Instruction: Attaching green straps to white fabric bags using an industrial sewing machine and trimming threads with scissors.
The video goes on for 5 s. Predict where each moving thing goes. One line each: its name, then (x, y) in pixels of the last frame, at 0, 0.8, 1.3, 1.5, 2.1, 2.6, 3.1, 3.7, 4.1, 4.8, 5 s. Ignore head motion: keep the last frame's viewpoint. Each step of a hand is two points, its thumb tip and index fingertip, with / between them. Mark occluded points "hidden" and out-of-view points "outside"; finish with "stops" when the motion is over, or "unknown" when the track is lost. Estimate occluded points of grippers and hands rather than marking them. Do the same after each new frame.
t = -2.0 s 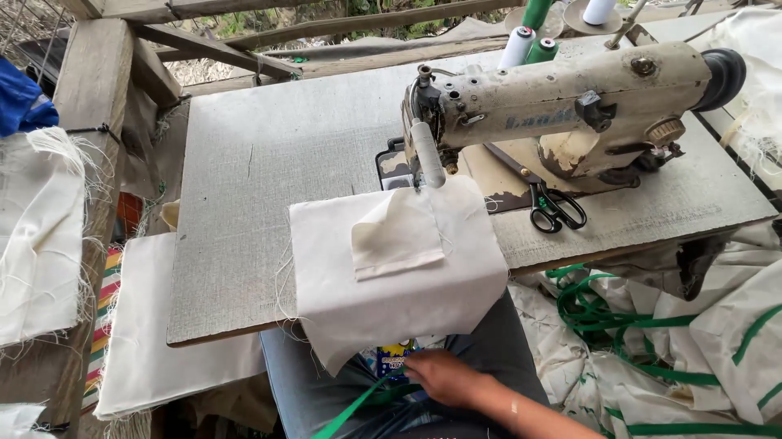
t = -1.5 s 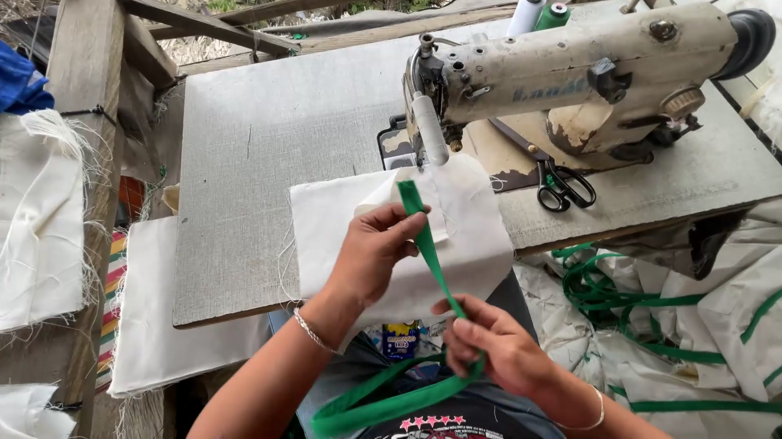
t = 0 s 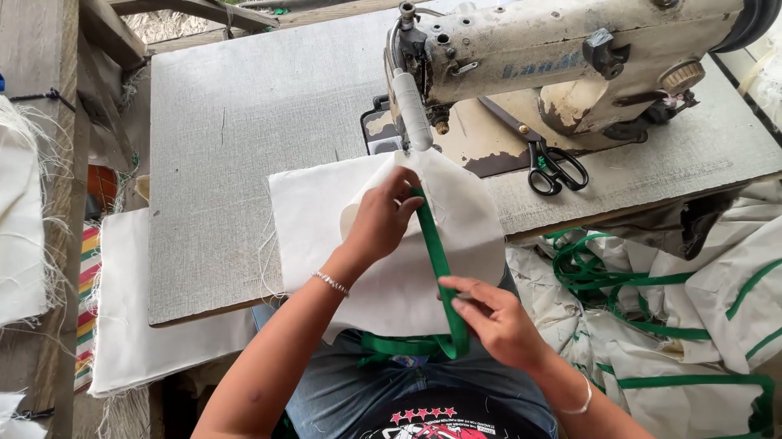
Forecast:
white fabric bag panel with pocket: (389, 244) (379, 238) (374, 230) (374, 229) (378, 224) (376, 220) (376, 223) (377, 222) (380, 219) (380, 220) (376, 230)
green strap: (445, 287) (439, 243) (437, 236) (434, 238) (435, 236) (433, 226) (436, 235) stops
left hand: (417, 201)/(414, 193) (417, 198)/(418, 172) (419, 203)/(415, 173) (423, 202)/(414, 173) (423, 209)/(414, 172) (428, 212)/(415, 172) (429, 217)/(415, 171) (428, 216)/(418, 182) (428, 215)/(419, 181) (425, 214)/(421, 187) (426, 213)/(419, 199)
right hand: (458, 303)/(443, 281) (437, 230)/(422, 209) (431, 238)/(422, 204) (430, 240)/(419, 204) (423, 189)/(419, 168) (441, 271)/(427, 251) (424, 188)/(416, 163) (428, 196)/(423, 167) (426, 195)/(424, 168) (443, 279)/(444, 275) (443, 304)/(450, 285)

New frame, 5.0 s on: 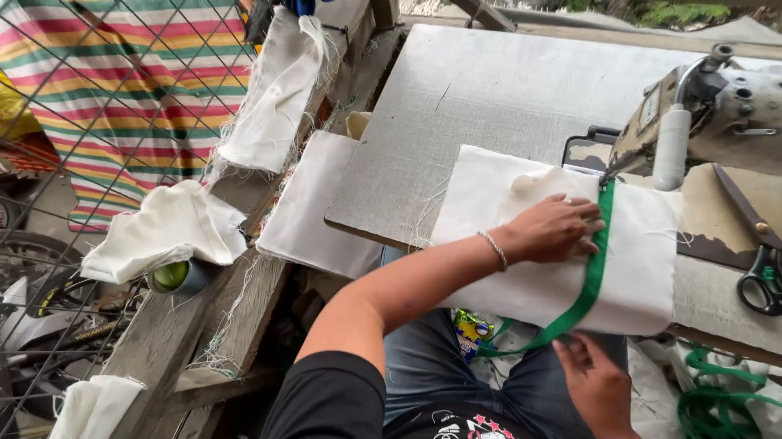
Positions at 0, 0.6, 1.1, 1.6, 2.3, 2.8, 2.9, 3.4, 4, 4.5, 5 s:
white fabric bag panel with pocket: (550, 241) (541, 247) (550, 250) (553, 243) (563, 229) (571, 222) (569, 222) (551, 207) (557, 198) (563, 190) (580, 140)
green strap: (593, 278) (582, 316) (590, 310) (602, 285) (602, 277) (609, 262) (611, 260) (596, 267) (599, 249) (601, 242) (604, 223)
left hand: (598, 254)/(595, 238) (569, 262)/(591, 262) (574, 335)/(594, 329) (582, 344)/(598, 339) (564, 310)/(591, 285) (565, 301)/(601, 278) (570, 295)/(604, 274) (571, 238)/(583, 222) (550, 296)/(578, 285) (552, 291)/(579, 285) (574, 221)/(594, 216)
right hand: (559, 348)/(574, 336) (566, 362)/(565, 384) (559, 376)/(561, 395) (592, 323)/(588, 297) (602, 329)/(590, 295) (617, 326)/(595, 291) (615, 319)/(595, 288) (607, 252)/(599, 230) (587, 317)/(577, 288) (590, 315)/(579, 286) (604, 238)/(597, 222)

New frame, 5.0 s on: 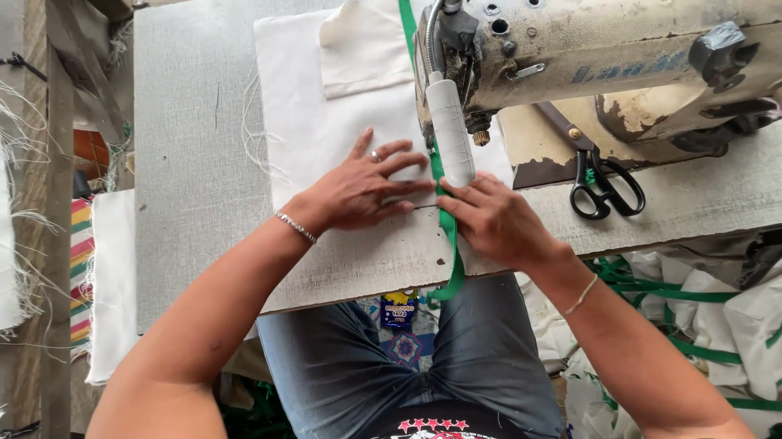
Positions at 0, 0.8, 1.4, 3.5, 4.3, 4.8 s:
white fabric bag panel with pocket: (379, 112) (365, 108) (418, 227) (504, 217) (500, 218) (488, 230)
green strap: (442, 195) (439, 182) (396, 167) (453, 245) (450, 246) (444, 233)
left hand: (414, 206)/(433, 187) (414, 101)/(430, 83) (337, 202)/(351, 196) (454, 221)/(436, 175) (451, 221)/(433, 175) (448, 233)/(429, 183)
right hand: (449, 213)/(435, 198) (419, 333)/(432, 286) (538, 118)/(528, 112) unknown

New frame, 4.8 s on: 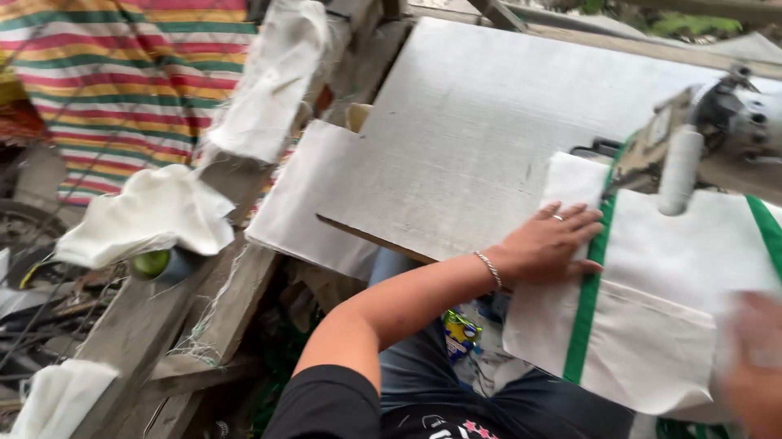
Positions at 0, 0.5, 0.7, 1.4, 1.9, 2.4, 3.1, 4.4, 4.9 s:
white fabric bag panel with pocket: (641, 287) (646, 301) (646, 301) (652, 292) (659, 283) (669, 246) (663, 247) (651, 157) (612, 134)
green strap: (594, 271) (593, 271) (593, 265) (588, 277) (602, 267) (608, 245) (608, 247) (683, 75) (642, 127)
left hand: (601, 271)/(602, 225) (581, 286)/(598, 258) (571, 295)/(592, 269) (550, 309)/(581, 296) (562, 290)/(591, 279) (580, 268)/(602, 256) (561, 308)/(584, 300) (605, 166)/(621, 161) unknown
right hand: (658, 331)/(666, 299) (575, 332)/(586, 292) (568, 328)/(582, 289) (574, 320)/(580, 293) (585, 301)/(588, 272) (591, 276)/(599, 251) (578, 325)/(590, 294) (603, 236)/(593, 226) unknown

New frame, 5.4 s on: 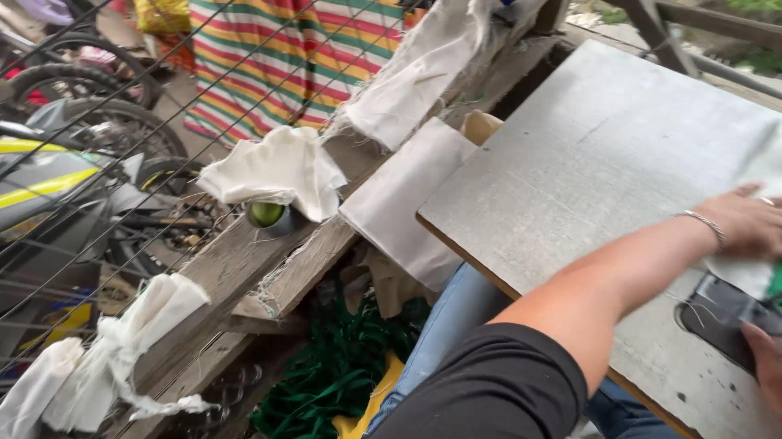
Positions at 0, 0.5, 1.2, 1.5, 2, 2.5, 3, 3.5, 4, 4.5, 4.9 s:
white fabric bag panel with pocket: (755, 207) (538, 224) (663, 417) (678, 416) (714, 436) (717, 433) (718, 431) (693, 428) (708, 423) outside outside
green strap: (776, 280) (550, 155) outside outside outside outside outside outside outside outside outside
left hand: (777, 245)/(780, 250) (602, 269)/(574, 252) (686, 411)/(735, 396) (708, 393)/(729, 342) (743, 417)/(763, 354) (751, 418)/(767, 347) (759, 418)/(780, 347) (558, 422)/(572, 409) outside outside outside
right hand: (746, 319)/(743, 356) outside (731, 420)/(780, 393) (752, 423)/outside outside outside outside outside outside outside outside

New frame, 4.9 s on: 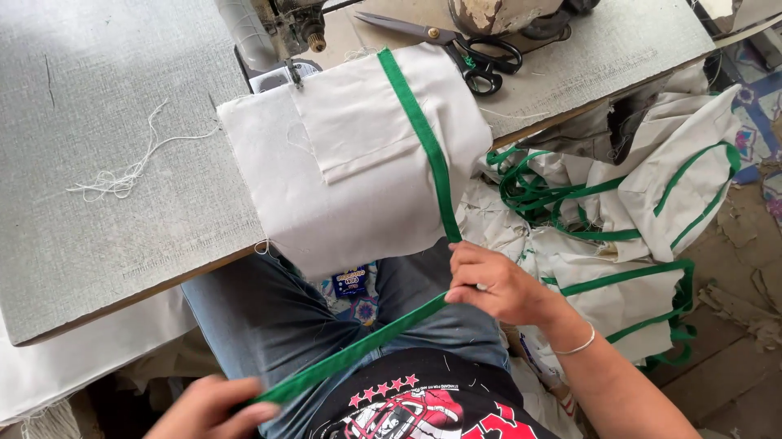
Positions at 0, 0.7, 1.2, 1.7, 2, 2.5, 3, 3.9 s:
white fabric bag panel with pocket: (352, 159) (352, 159) (352, 159) (352, 159) (350, 146) (336, 150) (333, 154) (342, 141)
green strap: (434, 305) (398, 328) (385, 287) (349, 225) (348, 221) (344, 219) (352, 227) (350, 222)
left hand: (286, 412)/(256, 420) (155, 350)/(137, 352) (286, 188)/(278, 182) (294, 102)/(280, 84) (306, 120)/(285, 102) (315, 145)/(289, 102) (317, 146)/(288, 101) (329, 151)/(292, 100)
right hand: (443, 298)/(452, 300) (383, 399)/(393, 382) (359, 307)/(340, 234) (341, 231)/(341, 252) (344, 227)/(346, 252) (343, 227)/(347, 254) (347, 120)/(344, 73) (353, 124)/(352, 79)

